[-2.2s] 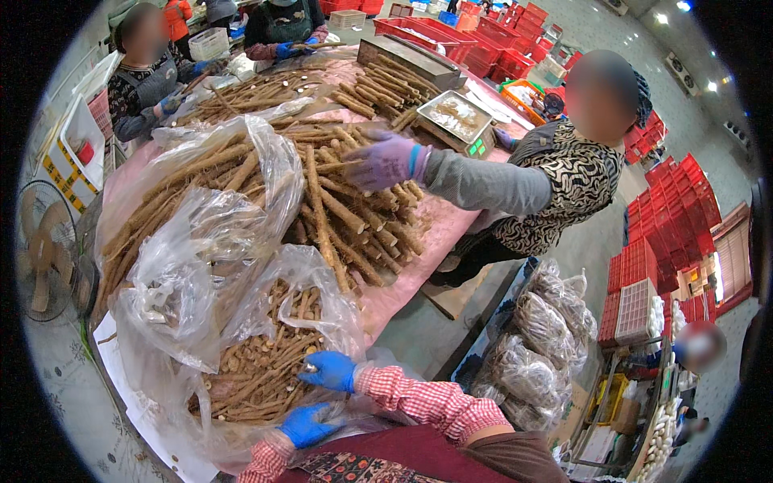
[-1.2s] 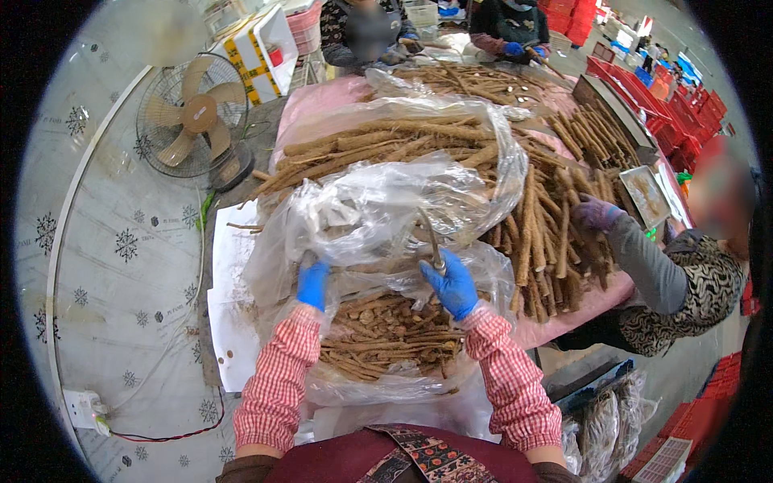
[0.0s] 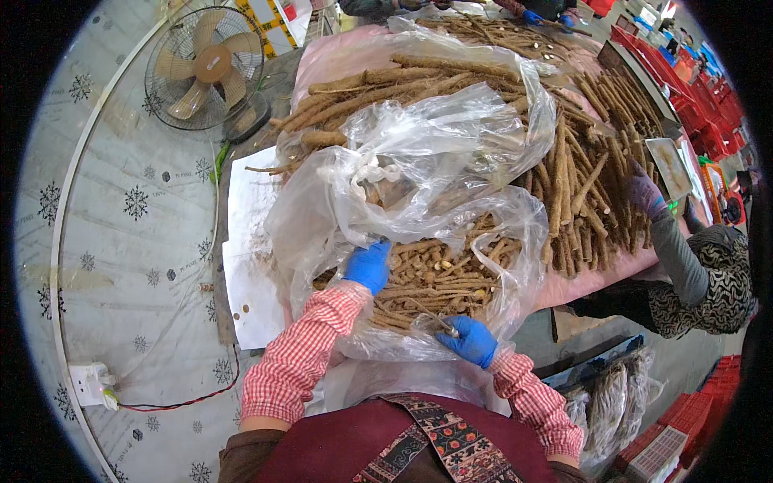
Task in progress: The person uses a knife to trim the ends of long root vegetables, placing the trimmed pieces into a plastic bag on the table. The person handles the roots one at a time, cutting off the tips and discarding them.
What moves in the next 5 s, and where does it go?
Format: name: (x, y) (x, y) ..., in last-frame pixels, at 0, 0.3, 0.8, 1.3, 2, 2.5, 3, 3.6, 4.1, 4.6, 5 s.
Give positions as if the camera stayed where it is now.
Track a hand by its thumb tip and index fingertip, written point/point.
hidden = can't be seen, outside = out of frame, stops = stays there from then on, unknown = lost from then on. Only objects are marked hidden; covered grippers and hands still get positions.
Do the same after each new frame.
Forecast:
curved knife: (437, 322) (445, 318) (541, 270) (420, 292) (471, 251) (401, 329) (507, 268) (462, 297) (470, 316) (495, 309) (537, 292)
long tapered yam: hidden hidden (417, 269) (441, 277) (403, 267) (349, 320) (381, 313) (391, 316) (385, 318) (319, 301) (454, 277)
left hand: (384, 263)/(388, 246) (386, 253)/(389, 245) (377, 304)/(367, 289) (397, 316)/(391, 295) (317, 311)/(308, 305) (403, 290)/(404, 278) (388, 306)/(402, 291) (384, 309)/(398, 296) (371, 320)/(385, 304) (424, 315)/(429, 300) (409, 338)/(398, 312)
right hand: (438, 336)/(440, 328) (443, 329)/(446, 319) (521, 286)/(527, 287) (436, 303)/(441, 294) (461, 256)/(471, 250) (411, 334)/(414, 317) (467, 294)/(465, 292) (465, 312)/(475, 317) (468, 321)/(477, 323) (468, 335)/(471, 342) (516, 309)/(513, 315)

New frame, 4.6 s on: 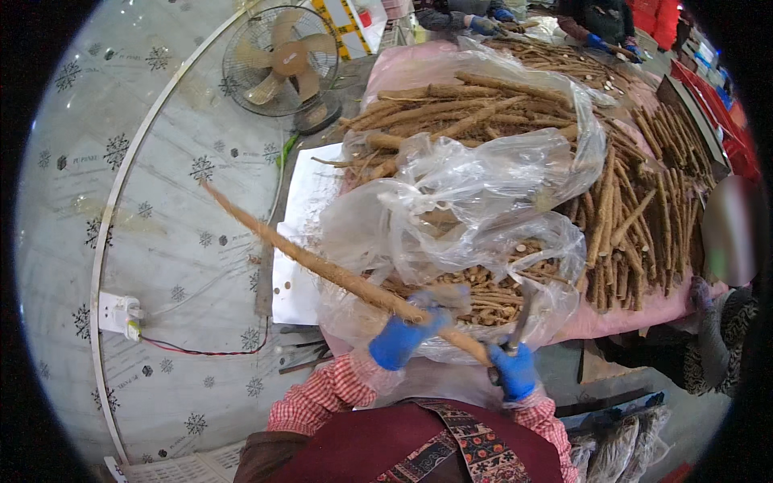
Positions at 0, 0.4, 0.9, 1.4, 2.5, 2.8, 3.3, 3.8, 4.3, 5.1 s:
curved knife: (519, 326) (563, 318) (527, 324) (547, 307) (467, 321) (541, 336) (586, 317) (645, 236) (527, 258) (643, 177)
clear plastic bag of yams and offcuts: (453, 278) (453, 278) (453, 278) (453, 278) (453, 278) (453, 278) (453, 278) (453, 278) (458, 275) (467, 263)
long tapered yam: (356, 285) (487, 288) (480, 302) (417, 317) (441, 300) (440, 292) (577, 294) (655, 211) hidden hidden
left hand: (448, 314)/(456, 302) (432, 337)/(428, 312) (421, 342)/(415, 322) (439, 323)/(463, 301) (428, 307)/(423, 291) (505, 300)/(506, 280) (577, 284)/(582, 274) (464, 281)/(460, 268) (453, 243)/(450, 207) (445, 243)/(440, 204)
right hand: (489, 346)/(490, 355) (540, 331)/(536, 337) (514, 323)/(522, 331) (521, 320)/(516, 318) (466, 343)/(475, 345) (520, 351)/(518, 357) (546, 342)/(553, 330) (617, 247)/(630, 236) (525, 268)/(532, 256) (608, 203)/(617, 206)

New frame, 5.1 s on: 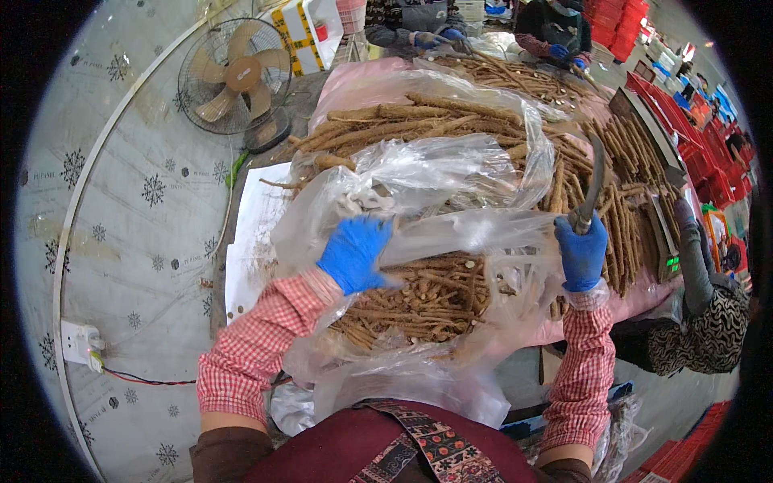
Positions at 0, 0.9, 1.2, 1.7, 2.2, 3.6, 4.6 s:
curved knife: (592, 193) (485, 251) (517, 211) (520, 193) (534, 290) (493, 319) (460, 330)
clear plastic bag of yams and offcuts: (417, 284) (402, 295) (397, 277) (419, 259) (417, 271) stops
short yam piece: hidden hidden hidden hidden hidden (429, 336) (393, 306)
left hand: (394, 265)/(388, 228) (361, 276)/(371, 240) (334, 240)/(338, 224) (366, 195)/(368, 167) (391, 312)/(398, 288) (428, 342)/(427, 330) (382, 281)/(390, 280)
right hand: (557, 219)/(566, 222) (471, 265)/(481, 250) (494, 247)/(497, 230) (509, 210)/(517, 198) (483, 304)/(484, 287) (459, 332)/(464, 336) (442, 348)/(436, 355)

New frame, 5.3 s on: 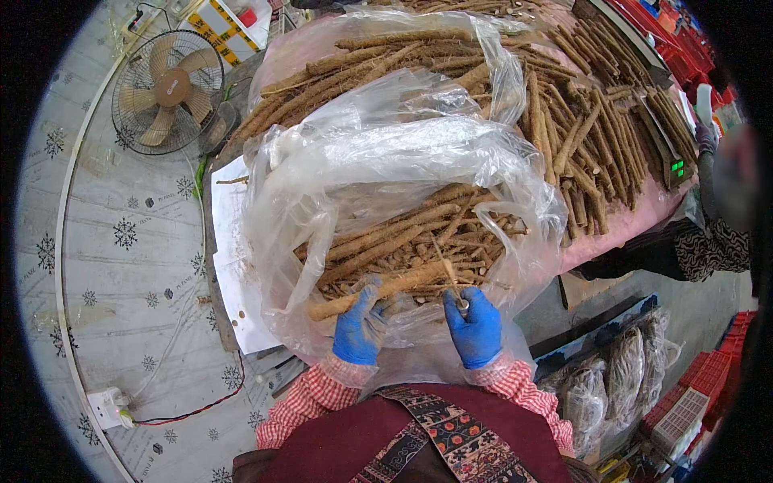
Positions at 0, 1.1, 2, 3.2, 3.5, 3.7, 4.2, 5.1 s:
curved knife: (449, 275) (640, 241) (521, 243) (485, 270) (433, 284) (419, 286) (477, 280) (642, 258)
short yam piece: (377, 291) (619, 196) hidden hidden hidden hidden hidden hidden
medium brown yam: hidden hidden (434, 274) (355, 307) (350, 306) (349, 308) (349, 306) (611, 173)
left hand: (363, 289)/(371, 281) (373, 268)/(363, 251) (418, 300)/(412, 274) (385, 294)/(398, 284) (363, 289)/(379, 277) (362, 291)/(379, 277) (395, 305)/(400, 297) (444, 319)/(441, 298)
right hand: (447, 298)/(460, 302) (633, 218)/(625, 218) (492, 264)/(495, 262) (452, 293)/(448, 280) (437, 305)/(453, 306) (425, 309)/(441, 303) (449, 310)/(446, 310) (621, 252)/(601, 253)

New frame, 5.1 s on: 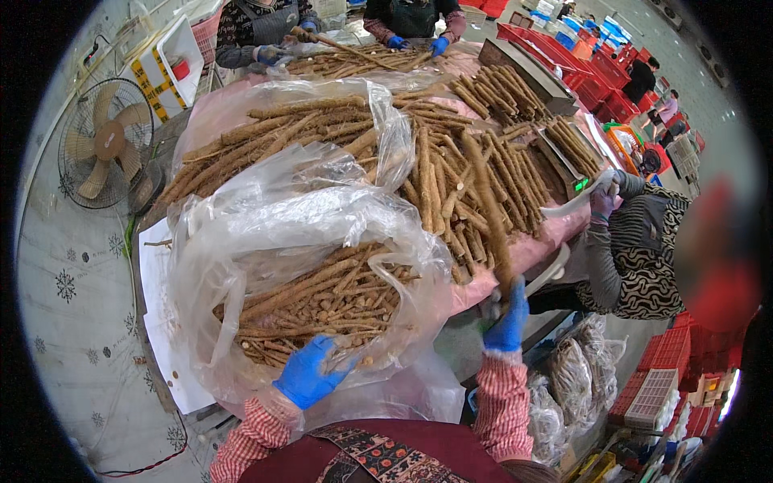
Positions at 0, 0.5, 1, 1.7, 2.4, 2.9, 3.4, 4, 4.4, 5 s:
curved knife: (540, 280) (523, 214) (451, 300) (419, 292) (377, 312) (362, 312) (371, 309) (343, 338) (342, 348) (395, 309)
medium brown yam: (490, 211) (472, 219) (468, 220) (468, 220) hidden hidden hidden hidden hidden hidden
long thick yam: hidden (311, 292) (319, 291) (337, 324) (301, 332) (226, 327) (231, 353) (263, 365) (248, 371) (272, 368)
left hand: (349, 362)/(345, 344) (307, 304)/(301, 291) (316, 305)/(311, 289) (349, 338)/(345, 319) (321, 346)/(317, 319) (170, 320)/(186, 310) (193, 359)/(200, 332) (285, 349)/(287, 339) (282, 352)/(281, 341) (290, 358)/(290, 344)
right hand: (516, 279)/(497, 284) (498, 229)/(495, 226) (423, 322)/(421, 316) (383, 317)/(385, 304) (372, 334)/(377, 336) (351, 334)/(349, 321) (354, 331)/(353, 346) (344, 352)/(355, 352) (342, 351)/(352, 347) (366, 338)/(358, 336)

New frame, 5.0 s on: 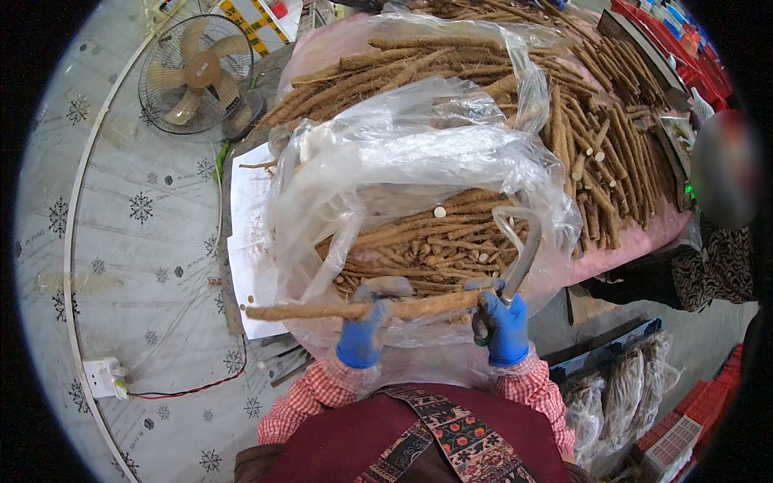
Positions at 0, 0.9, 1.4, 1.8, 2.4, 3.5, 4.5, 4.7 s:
curved knife: (518, 268) (536, 272) (650, 280) (656, 208) (577, 276) (653, 290) (570, 276) (554, 267)
long thick yam: (372, 310) (392, 296) (621, 151) (625, 171) hidden hidden hidden hidden
long pointed yam: hidden hidden hidden hidden hidden (437, 241) (304, 226) (329, 256)
left hand: (395, 303)/(399, 287) (389, 291)/(399, 281) (449, 298)/(450, 280) (407, 249)/(405, 235) (401, 255)/(415, 233) (423, 257)/(427, 236) (244, 202)/(256, 164) (251, 233)/(269, 203)
right hand: (483, 294)/(473, 290) (522, 284)/(503, 294) (640, 270)/(627, 261) (637, 203)/(638, 203) (551, 287)/(544, 288) (627, 277)/(620, 271) (548, 303)/(553, 291) (509, 289)/(504, 278)

